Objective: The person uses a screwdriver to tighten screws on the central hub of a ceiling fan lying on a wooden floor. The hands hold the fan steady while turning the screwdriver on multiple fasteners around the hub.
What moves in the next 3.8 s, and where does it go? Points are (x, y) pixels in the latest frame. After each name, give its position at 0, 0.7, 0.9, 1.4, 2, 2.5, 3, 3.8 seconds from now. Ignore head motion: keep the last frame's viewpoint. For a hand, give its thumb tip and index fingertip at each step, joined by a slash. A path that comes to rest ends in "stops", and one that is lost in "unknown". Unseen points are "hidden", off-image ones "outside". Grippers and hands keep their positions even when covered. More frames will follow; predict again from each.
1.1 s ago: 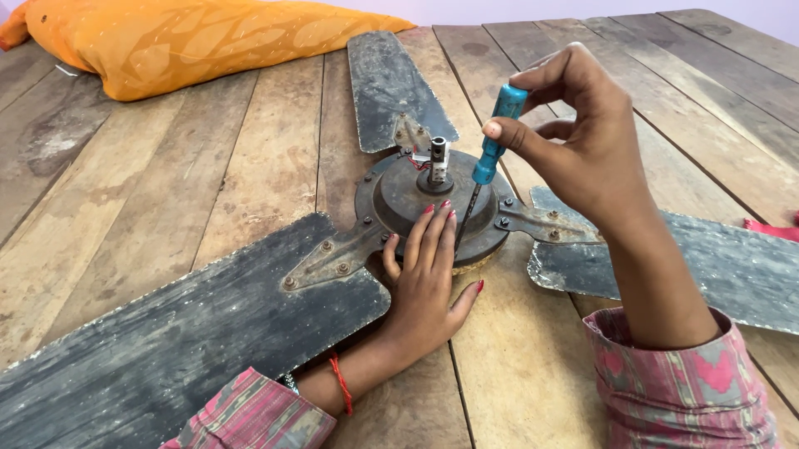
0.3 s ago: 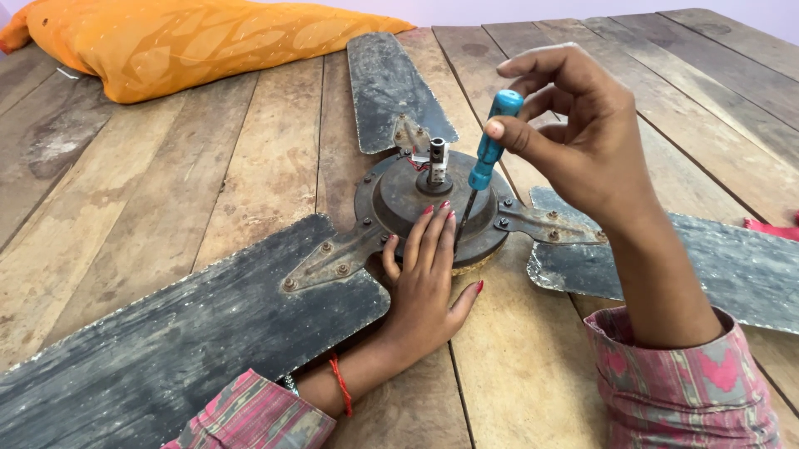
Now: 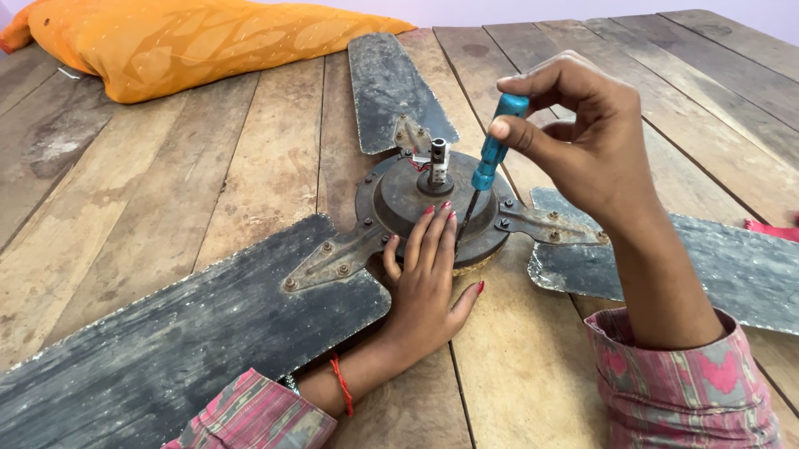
left hand: (479, 287)/(449, 218) (477, 286)/(448, 217) (478, 287)/(448, 218) (479, 287)/(448, 219) (479, 286)/(450, 218) (480, 286)/(449, 218) (480, 289)/(438, 216) (468, 289)/(441, 234)
right hand: (493, 125)/(503, 96) (494, 135)/(514, 105) (494, 135)/(522, 114) (489, 123)/(521, 100) (492, 115)/(504, 95) (486, 126)/(523, 107) (486, 123)/(523, 95) (495, 119)/(505, 87)

